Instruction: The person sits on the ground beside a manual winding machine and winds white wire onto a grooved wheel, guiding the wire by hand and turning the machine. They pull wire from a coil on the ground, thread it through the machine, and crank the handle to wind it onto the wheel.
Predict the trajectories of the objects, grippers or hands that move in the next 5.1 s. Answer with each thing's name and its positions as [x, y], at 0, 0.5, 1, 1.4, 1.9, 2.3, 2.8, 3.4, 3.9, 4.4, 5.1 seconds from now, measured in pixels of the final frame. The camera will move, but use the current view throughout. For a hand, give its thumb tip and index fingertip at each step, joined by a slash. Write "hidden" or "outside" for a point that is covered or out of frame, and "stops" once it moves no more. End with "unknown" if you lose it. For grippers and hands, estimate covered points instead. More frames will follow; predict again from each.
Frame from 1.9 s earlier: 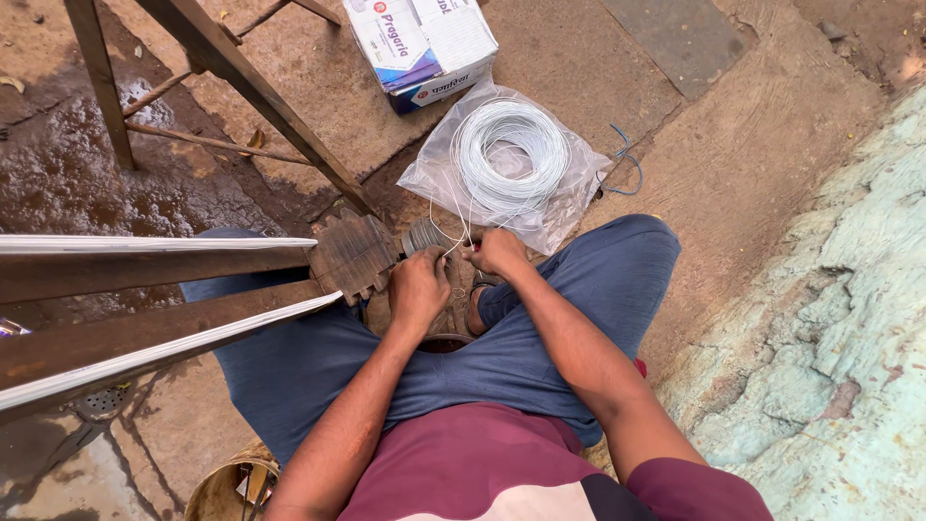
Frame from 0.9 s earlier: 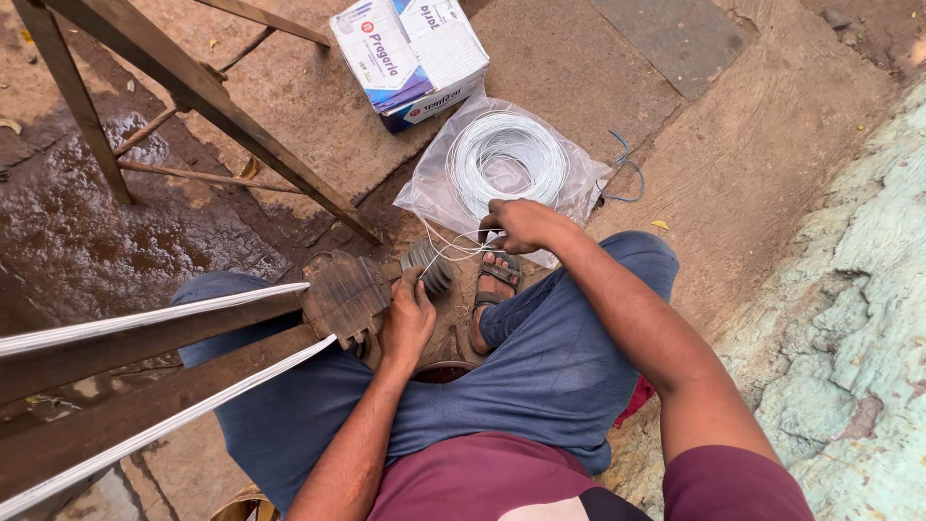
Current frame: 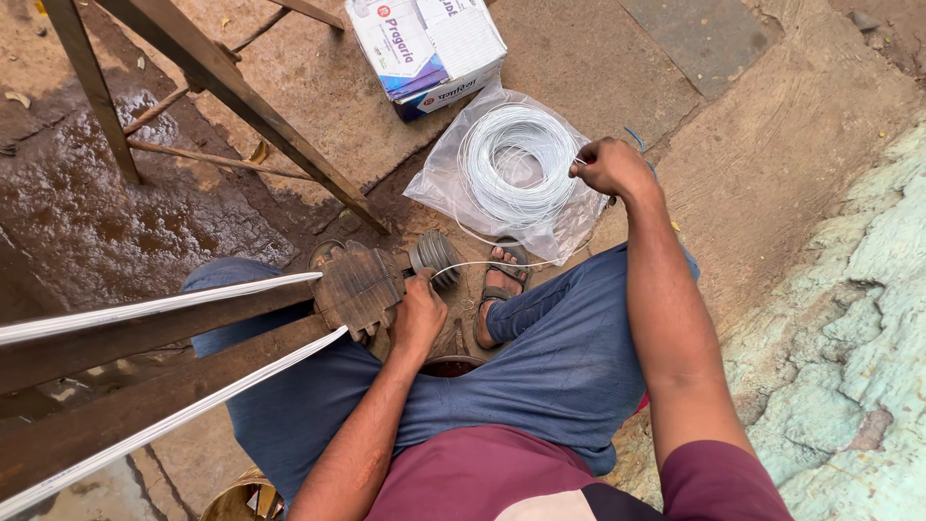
small red cloth piece: hidden hidden hidden hidden hidden hidden hidden [453, 260] [441, 275] [428, 291] [415, 278]
left hand: [433, 286]/[433, 270] [452, 280]/[450, 276] [444, 268]/[448, 268] [440, 265]/[447, 265] [427, 265]/[437, 266] [442, 287]/[445, 285] [468, 310]/[465, 301] [484, 309]/[479, 313] [493, 299]/[491, 300] [492, 294]/[488, 297] outside
right hand: [567, 176]/[575, 165] [506, 152]/[519, 157] [494, 229]/[503, 206] [435, 230]/[442, 210] [455, 236]/[467, 239] [603, 135]/[612, 140] [525, 162]/[541, 162] [437, 236]/[428, 247] [425, 273]/[416, 272] [432, 260]/[424, 265] [419, 274]/[422, 271]

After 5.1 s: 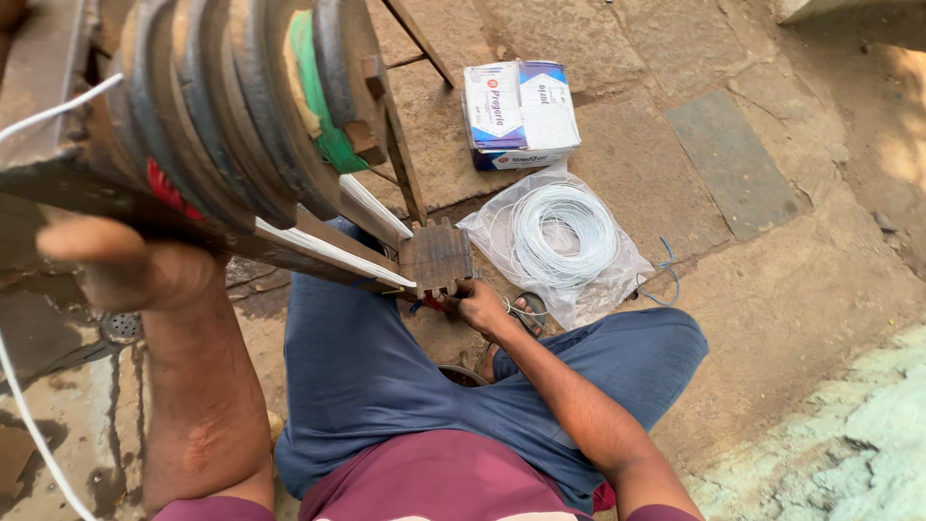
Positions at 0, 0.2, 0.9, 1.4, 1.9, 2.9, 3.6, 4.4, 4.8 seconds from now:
metal winding arm with grooved wheels: [297, 224] [325, 198] [460, 122] [450, 154] [358, 199] [335, 212] [354, 212] [383, 164] [405, 162]
small red cloth piece: [433, 301] [435, 297] [605, 134] hidden hidden hidden hidden hidden hidden
left hand: [102, 236]/[90, 125] [220, 112]/[168, 64] outside [417, 62]/outside [180, 121]/outside [209, 204]/[200, 75] [326, 232]/[309, 173] [392, 144]/[355, 100] [403, 139]/[377, 96]
right hand: [438, 298]/[440, 298] [440, 296]/[459, 299] [528, 139]/[512, 114] [472, 197]/[468, 187] [452, 297]/[454, 279] [464, 278]/[465, 265] [464, 285]/[462, 279] [454, 255]/[457, 253] [474, 252]/[473, 248]

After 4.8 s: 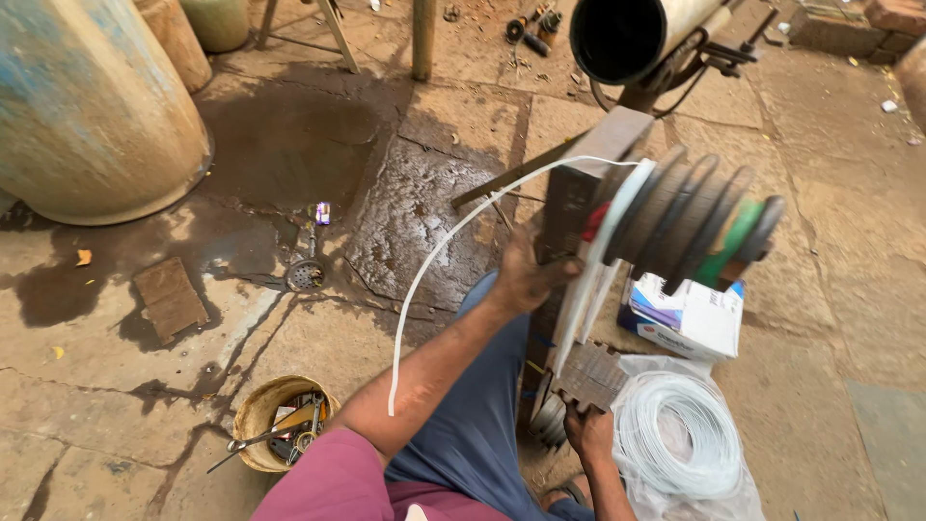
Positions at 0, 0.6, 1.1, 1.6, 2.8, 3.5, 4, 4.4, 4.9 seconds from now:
metal winding arm with grooved wheels: [567, 282] [449, 278] [432, 272] [439, 275] [408, 272] [398, 299] [380, 274] [386, 285] [386, 285]
small red cloth piece: hidden hidden hidden hidden hidden hidden hidden [515, 406] [530, 420]
left hand: [579, 265]/[574, 224] [385, 280]/[409, 253] [464, 366]/[497, 341] [456, 359]/[439, 342] [317, 275]/[324, 252] [311, 255]/[304, 237] [298, 296]/[277, 286] [531, 443]/[509, 400] [539, 390]/[535, 403]
right hand: [566, 394]/[567, 390] [516, 435]/[509, 411] [510, 428]/[505, 410] [507, 428]/[502, 409] [489, 431]/[486, 404] [501, 409]/[505, 388] [506, 403]/[508, 385] [512, 401]/[521, 392] [597, 403]/[603, 399]

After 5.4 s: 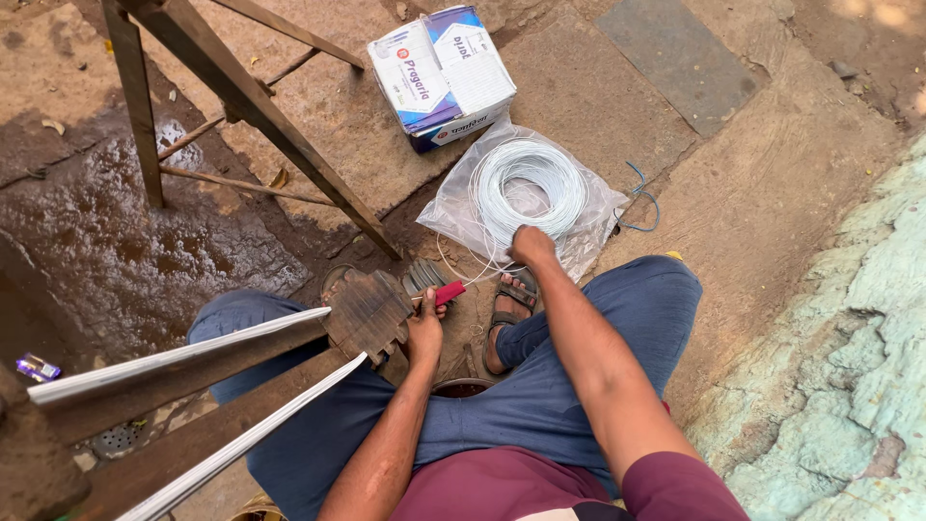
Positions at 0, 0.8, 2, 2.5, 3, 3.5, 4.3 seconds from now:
coil of white wire: [530, 192] [530, 192] [526, 198] [526, 191] [518, 211] [514, 211] [511, 194]
small red cloth piece: [449, 292] [455, 298] [456, 272] [439, 262] [420, 229] stops
left hand: [430, 275]/[441, 278] [427, 307]/[437, 305] [402, 371]/[411, 371] [384, 369]/[390, 369] [427, 375]/[429, 373] [509, 239]/[471, 220] [572, 218]/[539, 191]
right hand: [506, 243]/[514, 235] [529, 207]/[541, 199] [527, 242]/[511, 233] [526, 212]/[546, 202] [578, 211]/[598, 210] [563, 211]/[567, 229] [541, 219]/[546, 212]

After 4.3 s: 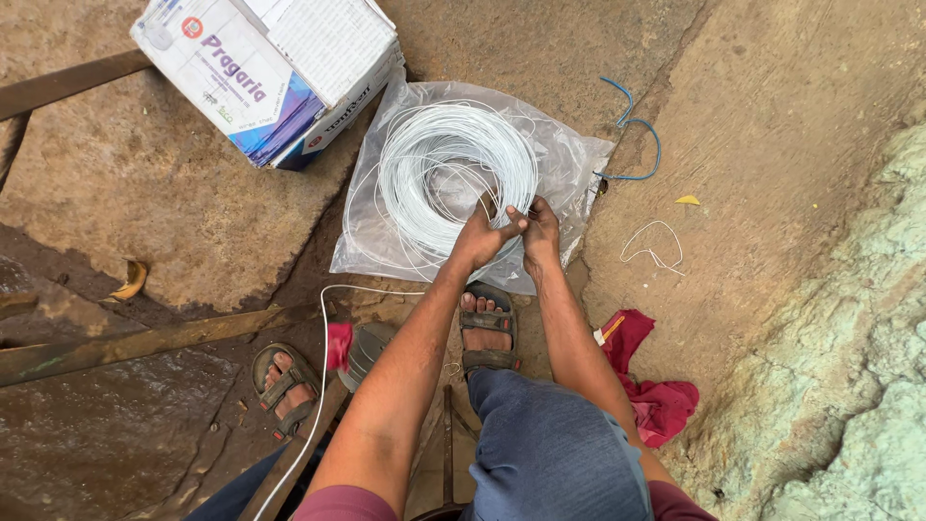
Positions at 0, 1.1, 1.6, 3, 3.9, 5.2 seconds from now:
left hand: [544, 211]/[494, 165] [421, 188]/[425, 187] [362, 215]/[378, 219] [369, 203]/[393, 202] [413, 233]/[416, 243] [380, 231]/[390, 248]
right hand: [506, 198]/[511, 183] [477, 214]/[482, 199] [476, 212]/[500, 188] [499, 203]/[495, 199] [464, 195]/[476, 188] [485, 213]/[480, 216]

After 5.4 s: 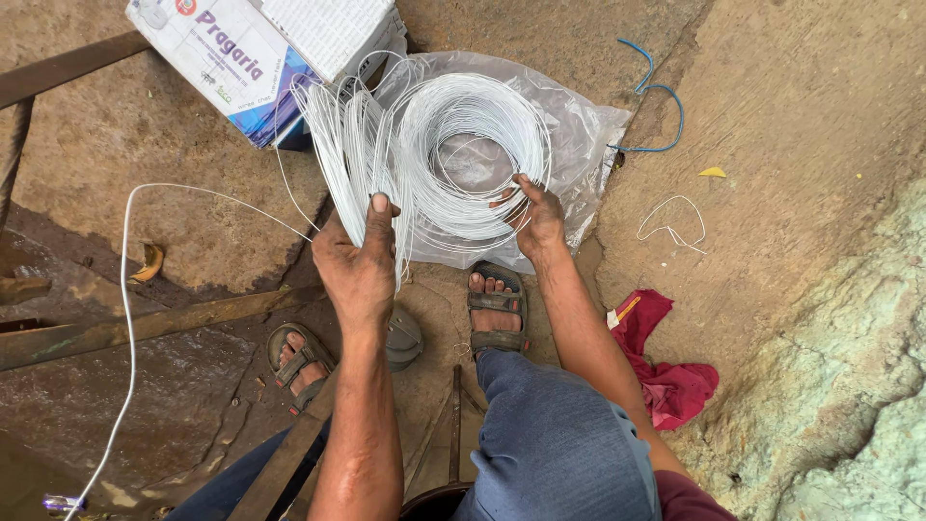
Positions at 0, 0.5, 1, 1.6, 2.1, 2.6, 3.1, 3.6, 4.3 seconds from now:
coil of white wire: [460, 159] [470, 151] [472, 146] stops
left hand: [384, 193]/[392, 208] [534, 209]/[519, 188] [516, 228]/[517, 195] [481, 216]/[512, 187] [510, 212]/[511, 171] [441, 205]/[427, 200] [518, 226]/[519, 221] [514, 70]/[513, 75] [331, 197]/[312, 177]
right hand: [525, 164]/[513, 168] [547, 158]/[531, 159] [525, 142]/[551, 125] [537, 108]/[567, 70] [568, 119]/[582, 104] [518, 195]/[521, 193] [568, 158]/[545, 175] [479, 122]/[475, 117] [512, 136]/[528, 107]

